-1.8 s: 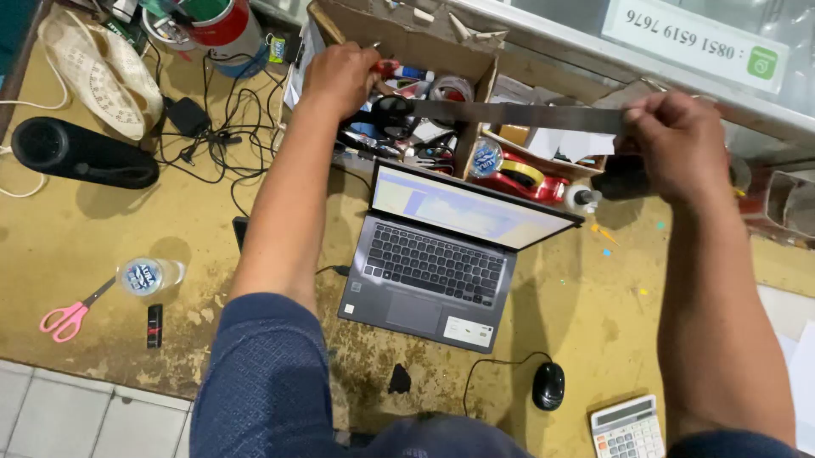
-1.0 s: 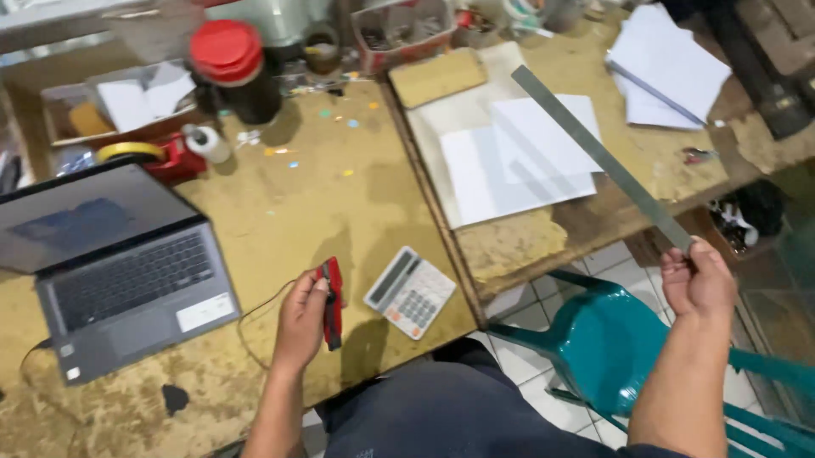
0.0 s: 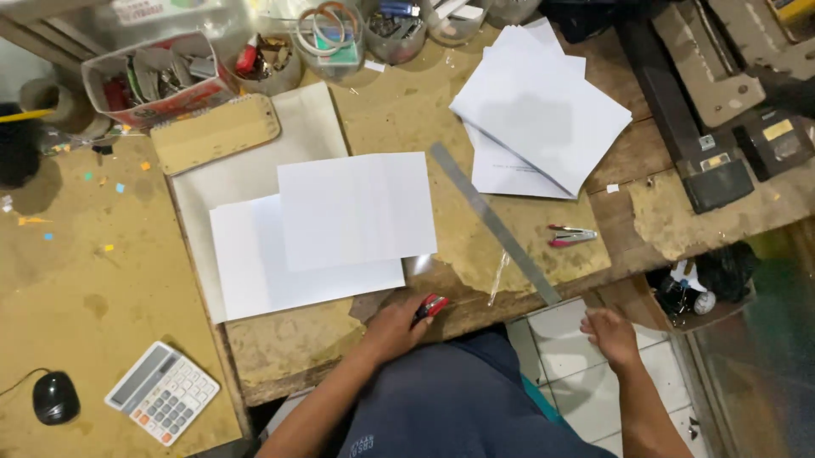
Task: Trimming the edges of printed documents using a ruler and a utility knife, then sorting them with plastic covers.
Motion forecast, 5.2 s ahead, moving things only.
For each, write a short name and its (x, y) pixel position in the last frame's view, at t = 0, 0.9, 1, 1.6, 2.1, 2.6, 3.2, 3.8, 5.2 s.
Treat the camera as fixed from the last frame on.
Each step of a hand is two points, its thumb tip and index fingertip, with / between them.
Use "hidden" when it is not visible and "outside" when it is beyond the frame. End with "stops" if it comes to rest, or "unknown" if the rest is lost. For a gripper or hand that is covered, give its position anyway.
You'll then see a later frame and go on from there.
red utility knife: (430, 308) (486, 241) (363, 417) stops
stack of white sheets with plastic covers: (329, 232) (329, 232) (329, 232) (320, 248) (334, 298) (359, 286) (330, 300) (306, 328) (327, 300)
tan spiral notebook: (215, 134) (215, 134) (215, 134) (215, 134) (215, 134) (208, 207) (87, 358) stops
off-white cutting mat: (261, 172) (261, 172) (261, 172) (256, 190) (283, 239) stops
left hand: (429, 326)/(430, 299) (473, 264)/(465, 228) (413, 248)/(397, 215) (197, 261)/(197, 260) (232, 295)/(204, 292) (155, 231)/(148, 228) (230, 331)/(203, 322) (214, 357)/(211, 344) (239, 376)/(214, 357)

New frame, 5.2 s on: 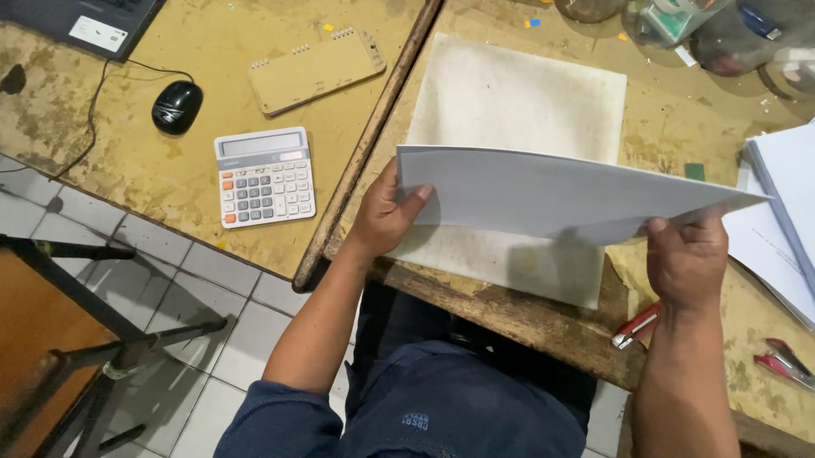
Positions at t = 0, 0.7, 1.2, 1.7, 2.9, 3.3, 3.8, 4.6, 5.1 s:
stack of white sheets with plastic covers: (560, 195) (543, 188) (541, 164) (445, 228) (504, 183) (521, 196) (487, 189) (463, 225) (463, 226)
left hand: (428, 193)/(428, 155) (422, 195)/(423, 176) (427, 190)/(422, 189) (366, 248)/(363, 243) (364, 191)/(366, 174) (396, 209)/(398, 187) (386, 229)/(384, 226) (357, 286)/(370, 281) (360, 297)/(370, 289)
right hand: (657, 224)/(676, 191) (627, 224)/(643, 197) (611, 219)/(631, 198) (481, 307)/(477, 279) (611, 201)/(609, 179) (602, 235)/(610, 218) (593, 226)/(634, 188) (446, 298)/(440, 288) (440, 304)/(433, 286)

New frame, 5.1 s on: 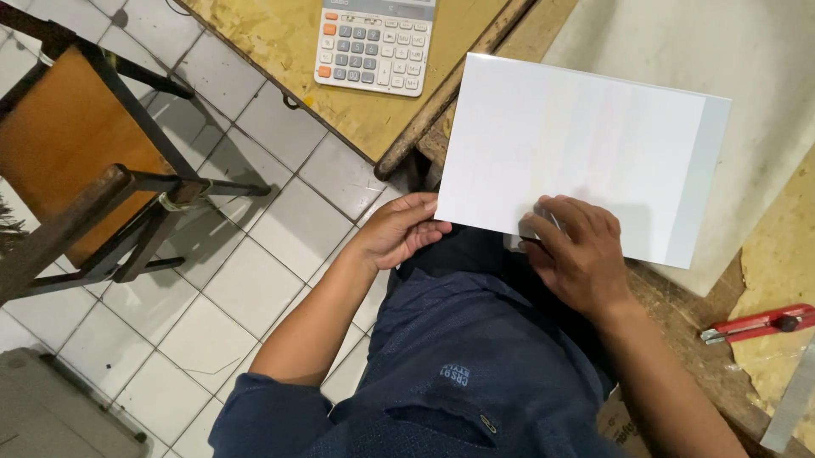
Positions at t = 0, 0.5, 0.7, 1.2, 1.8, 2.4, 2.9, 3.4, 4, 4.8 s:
steel ruler: (796, 401) (796, 401) (796, 401) (796, 401) (796, 401) (796, 401) (796, 401) (796, 401) outside (728, 162)
stack of white sheets with plastic covers: (579, 159) (579, 157) (577, 157) (560, 162) (564, 160) (579, 142) (567, 135) stops
left hand: (430, 205)/(441, 200) (430, 205)/(440, 200) (430, 206)/(434, 189) (427, 206)/(421, 177) (428, 200)/(422, 172) (448, 190)/(442, 165) (437, 165)/(414, 133) (658, 140)/(675, 103) (656, 140)/(668, 102) (647, 142)/(658, 94)
right hand: (521, 239)/(522, 219) (485, 228)/(484, 211) (486, 227)/(485, 213) (582, 256)/(590, 236) (634, 262)/(635, 249) (658, 243)/(656, 227) (655, 232)/(651, 223) (647, 229)/(647, 219) (763, 390)/(809, 390) (656, 292)/(649, 277)

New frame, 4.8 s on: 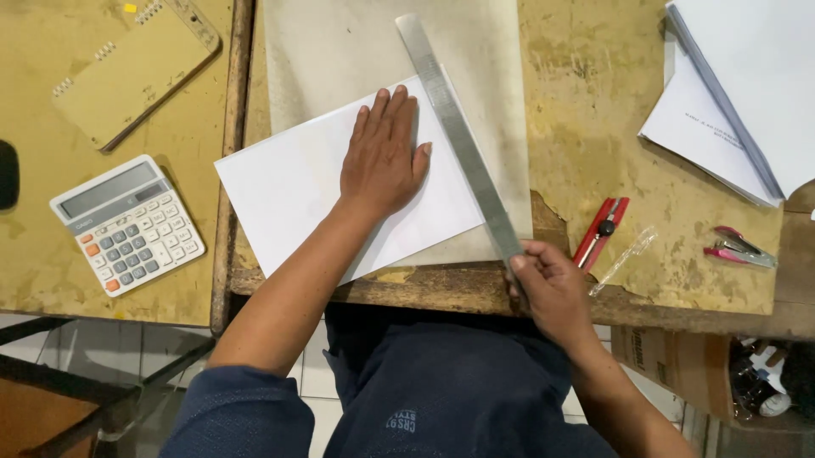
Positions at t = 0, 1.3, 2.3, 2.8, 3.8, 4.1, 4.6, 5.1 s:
steel ruler: (465, 153) (455, 166) (457, 160) (456, 155) (466, 146) (458, 145) (454, 141) (457, 150)
red utility knife: (600, 234) (600, 234) (600, 234) (600, 234) (597, 226) (632, 203) (638, 218) (627, 198)
stack of white sheets with plastic covers: (357, 182) (368, 180) (368, 179) (369, 177) (378, 165) (372, 164) (368, 163) (372, 172)
left hand: (425, 144)/(407, 99) (433, 145)/(413, 101) (440, 162)/(414, 106) (442, 161)/(414, 105) (457, 177)/(421, 94) (452, 175)/(417, 90) (451, 170)/(417, 88) (455, 177)/(421, 96)
right hand: (518, 263)/(510, 249) (485, 288)/(496, 239) (491, 284)/(499, 246) (489, 286)/(497, 247) (611, 223)/(603, 204) (623, 240)/(634, 216) (642, 245)/(621, 223) (629, 219)/(618, 206)

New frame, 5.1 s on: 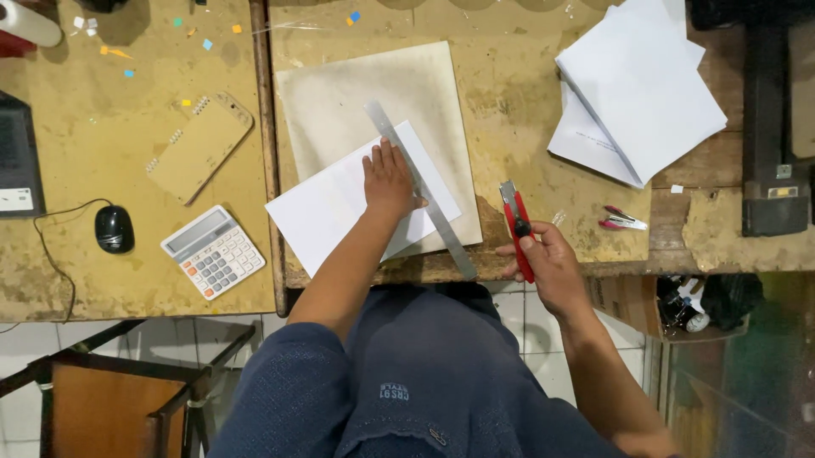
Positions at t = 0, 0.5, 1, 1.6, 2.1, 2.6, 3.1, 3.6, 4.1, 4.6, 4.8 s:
red utility knife: (518, 230) (507, 206) (418, 156) (414, 161) (412, 156) (418, 165) (434, 193) (455, 236) (469, 210) (416, 157) (415, 154)
left hand: (424, 205)/(393, 149) (421, 207)/(392, 152) (418, 203)/(393, 155) (415, 186)/(394, 156) (415, 178)/(399, 155) (404, 182)/(393, 153) (419, 206)/(396, 152) (428, 206)/(396, 152) (424, 207)/(395, 154) (415, 187)/(394, 154) (414, 187)/(394, 153)
right hand: (526, 237)/(523, 227) (509, 212)/(507, 203) (423, 174)/(421, 142) (420, 181)/(412, 150) (419, 180)/(411, 149) (423, 189)/(415, 158) (441, 217)/(433, 188) (453, 254)/(453, 230) (465, 232)/(460, 195) (417, 175)/(411, 146) (418, 175)/(410, 147)

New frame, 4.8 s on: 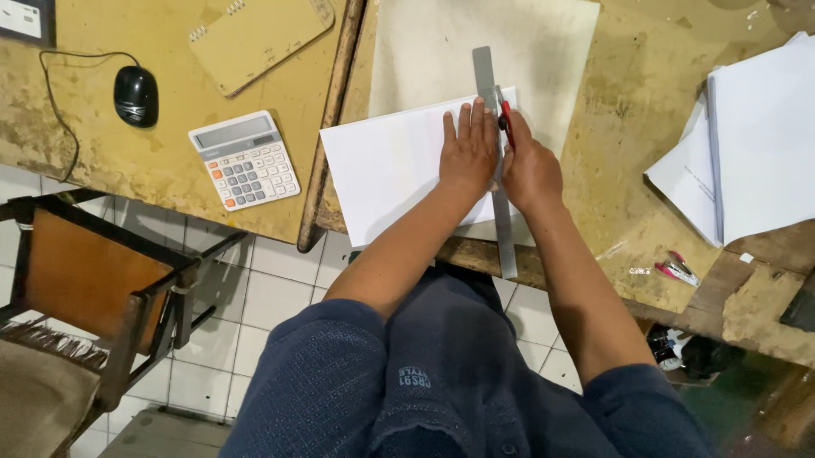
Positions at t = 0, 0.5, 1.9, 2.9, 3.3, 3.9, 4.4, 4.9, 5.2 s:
steel ruler: (497, 164) (499, 162) (507, 163) (522, 170) (520, 181) (584, 196) (574, 226) stops
red utility knife: (506, 120) (513, 179) (498, 112) (547, 228) (617, 228) stops
stack of white sheets with plastic covers: (423, 167) (423, 163) (422, 164) (423, 164) (418, 171) (412, 167) (440, 174) (461, 170) (463, 175)
left hand: (495, 160)/(486, 112) (489, 186)/(486, 112) (498, 168)/(487, 111) (498, 183)/(488, 108) (491, 182)/(477, 112) (338, 160)/(319, 156) (347, 189)/(351, 171) (374, 170)/(374, 152) (384, 147)/(381, 126)
right hand: (507, 151)/(510, 113) (517, 213)/(519, 177) (517, 146)/(517, 110) (580, 263)/(575, 230) (587, 237)/(611, 213) (556, 274)/(578, 258) (527, 171)/(529, 145) (523, 219)/(519, 217) (508, 222)/(511, 217)

